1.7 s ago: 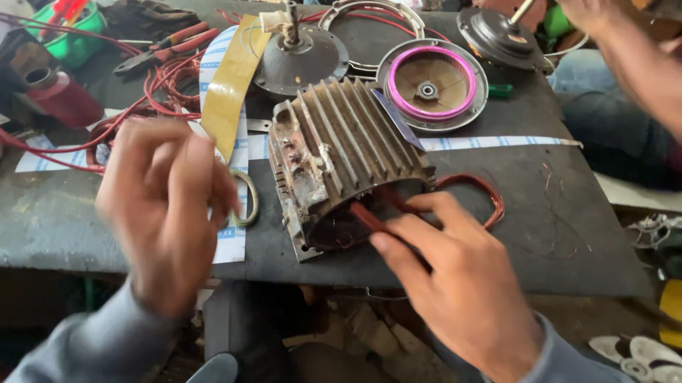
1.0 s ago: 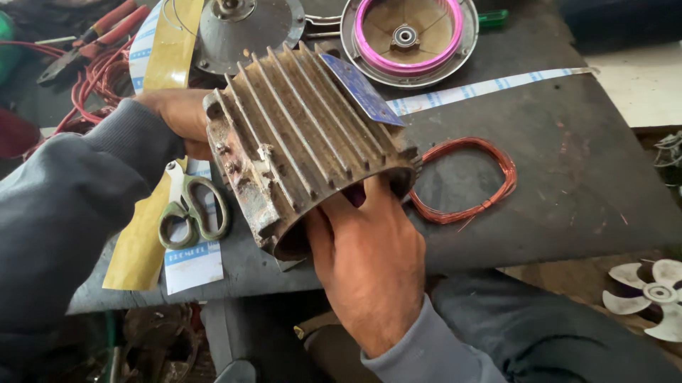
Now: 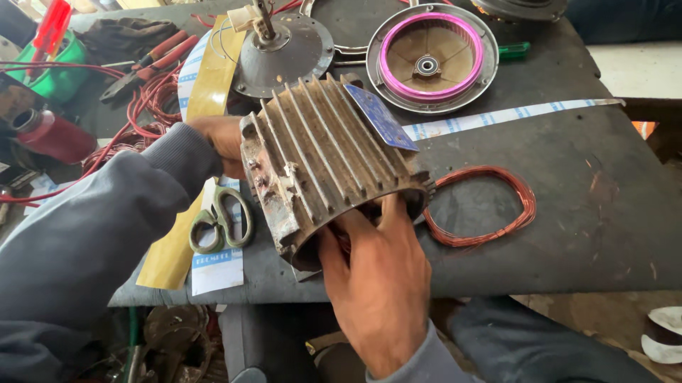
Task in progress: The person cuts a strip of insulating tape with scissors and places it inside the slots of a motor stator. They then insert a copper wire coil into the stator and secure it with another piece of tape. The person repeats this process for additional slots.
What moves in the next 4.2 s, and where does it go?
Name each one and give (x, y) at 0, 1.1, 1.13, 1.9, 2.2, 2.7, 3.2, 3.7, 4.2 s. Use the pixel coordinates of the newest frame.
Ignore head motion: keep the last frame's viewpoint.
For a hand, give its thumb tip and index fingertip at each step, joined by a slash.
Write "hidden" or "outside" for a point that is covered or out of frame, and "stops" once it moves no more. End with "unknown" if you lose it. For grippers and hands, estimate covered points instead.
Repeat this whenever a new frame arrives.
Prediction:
copper wire coil: (343, 240) hidden hidden (335, 225) hidden hidden hidden hidden (336, 223)
right hand: (324, 235)/(332, 207) (322, 222)/(325, 191) (321, 221)/(323, 190) (318, 228)/(341, 189) (319, 223)/(336, 198) (321, 224)/(337, 201) (324, 226)/(336, 194) (327, 223)/(346, 197) (320, 227)/(348, 190)

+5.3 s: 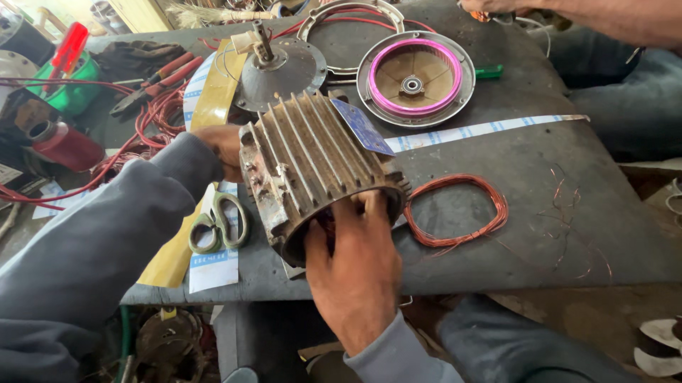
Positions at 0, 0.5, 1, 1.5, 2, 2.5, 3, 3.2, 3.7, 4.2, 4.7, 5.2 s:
copper wire coil: (328, 226) (330, 227) (331, 228) (332, 228) (332, 235) (332, 239) hidden hidden hidden hidden hidden hidden
left hand: (269, 166)/(282, 164) (269, 169)/(283, 163) (263, 171)/(275, 159) (284, 168)/(300, 164) (280, 165)/(296, 160) (272, 170)/(307, 155) (275, 164)/(297, 157) (267, 167)/(283, 165) (246, 172)/(260, 168) (251, 175)/(262, 173) (279, 178)/(299, 171) (271, 167)/(302, 164)
right hand: (316, 226)/(329, 196) (313, 219)/(322, 199) (310, 227)/(326, 202) (308, 226)/(317, 203) (299, 232)/(310, 222) (300, 229)/(313, 228) (308, 229)/(320, 203) (311, 227)/(321, 199) (318, 227)/(319, 196) (325, 224)/(333, 217) (312, 226)/(325, 224) (307, 233)/(314, 225)

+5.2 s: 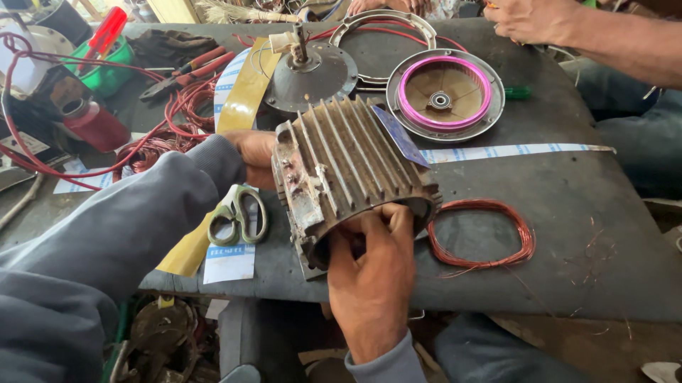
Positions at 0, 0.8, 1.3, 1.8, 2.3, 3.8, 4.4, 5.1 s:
finned metal motor stator housing: (354, 183) (352, 182) (351, 177) (342, 171) (340, 172) (341, 168) (344, 172) (346, 173)
left hand: (300, 163)/(328, 164) (304, 165)/(329, 168) (299, 171)/(317, 173) (290, 166)/(309, 168) (297, 158)/(312, 163) (296, 149)/(306, 151) (283, 171)/(301, 169) (298, 158)/(310, 159)
right hand: (336, 231)/(343, 224) (343, 224)/(353, 225) (347, 217)/(370, 187) (338, 219)/(355, 198) (336, 220)/(345, 215) (345, 217)/(353, 214) (346, 217)/(355, 201) (343, 221)/(345, 203)

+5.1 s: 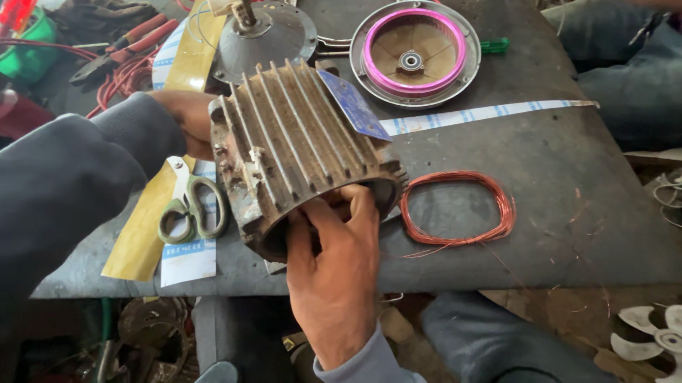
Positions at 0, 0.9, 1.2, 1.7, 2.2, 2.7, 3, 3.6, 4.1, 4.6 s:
finned metal motor stator housing: (305, 160) (306, 160) (310, 164) (311, 165) (313, 174) (317, 154) stops
copper wire coil: hidden hidden (323, 243) (333, 225) (315, 230) (293, 237) stops
green-handled scissors: (186, 195) (186, 195) (186, 195) (186, 195) (186, 195) (186, 195) (186, 195) (82, 222) (207, 276) (230, 327)
wide white insulating strip with blue print: (188, 251) (188, 251) (188, 251) (188, 251) (188, 251) (188, 251) (188, 251) (188, 251) (153, 141) (85, 172)
yellow translucent strip: (184, 80) (184, 80) (184, 80) (184, 80) (184, 80) (184, 80) (184, 80) (78, 159) (33, 89) (33, 89)
left hand: (256, 145)/(272, 144) (257, 143)/(275, 140) (260, 150)/(279, 145) (255, 154)/(270, 155) (259, 146)/(266, 153) (74, 202)/(87, 197) (139, 286)/(127, 293) (93, 278)/(42, 276) (88, 216)/(87, 201) (54, 279)/(46, 269)
right hand: (294, 219)/(295, 198) (298, 226)/(316, 237) (297, 229)/(321, 215) (295, 251)/(298, 223) (295, 263)/(295, 237) (246, 319)/(229, 303) (149, 279)/(157, 259) (78, 282)/(138, 271) (196, 363)/(206, 325) outside/(265, 357)

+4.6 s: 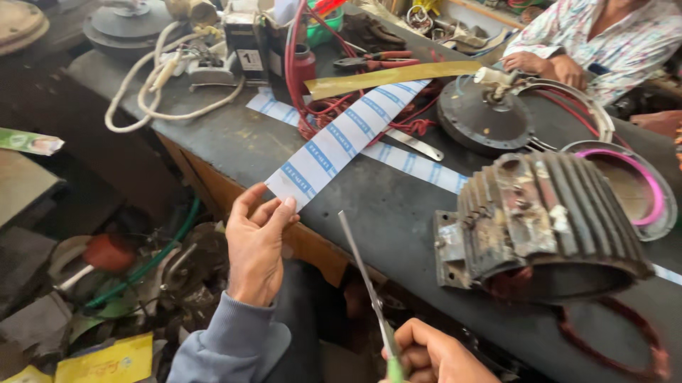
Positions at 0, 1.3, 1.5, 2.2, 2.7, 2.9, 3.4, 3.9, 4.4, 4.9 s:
green-handled scissors: (378, 314) (321, 256) (321, 255) (324, 254) (311, 233) (312, 233) (335, 231) (383, 185) (381, 192) (381, 192)
wide white insulating strip with blue print: (343, 138) (355, 134) (355, 135) (360, 131) (365, 133) (367, 130) (455, 149) stops
small white piece of insulating tape: hidden hidden hidden hidden hidden hidden (269, 190) (294, 193) (459, 343) (516, 330)
left hand: (284, 199)/(270, 185) (258, 195)/(261, 185) (258, 195)/(261, 186) (259, 193)/(262, 185) (262, 193)/(264, 184) (261, 193)/(264, 185) (259, 192)/(262, 186) (285, 195)/(284, 193) (458, 352)/(452, 306) (476, 324)/(488, 308)
right hand: (382, 372)/(391, 355) (315, 289)/(334, 290) (315, 289)/(332, 289) (321, 290)/(336, 288) (303, 265)/(321, 269) (303, 266)/(320, 269) (324, 266)/(341, 268) (382, 239)/(397, 200) (500, 346)/(485, 337) (561, 337)/(539, 313)

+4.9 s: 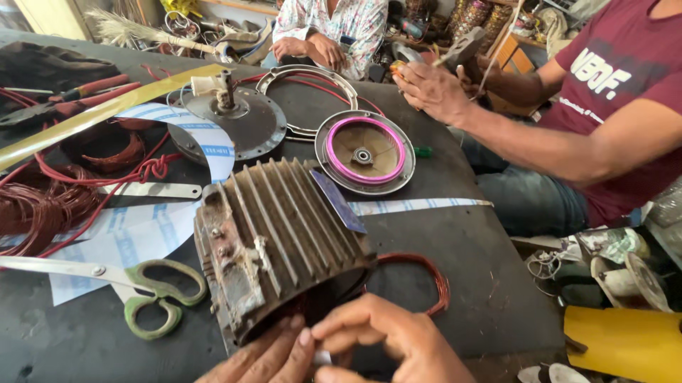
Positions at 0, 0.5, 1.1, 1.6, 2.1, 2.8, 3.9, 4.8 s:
green-handled scissors: (117, 278) (117, 278) (117, 278) (117, 278) (117, 278) (132, 256) outside (169, 366)
small white piece of insulating tape: (321, 356) (315, 362) (306, 369) (305, 376) outside outside outside outside
left hand: (298, 356)/(301, 334) (318, 363)/(307, 348) outside/(295, 351) outside/(292, 357) outside/(263, 376) outside outside outside
right hand: (338, 365)/(326, 333) (329, 375)/(321, 354) (340, 380)/(321, 351) outside/(314, 357) outside (156, 293)/(168, 283) outside outside

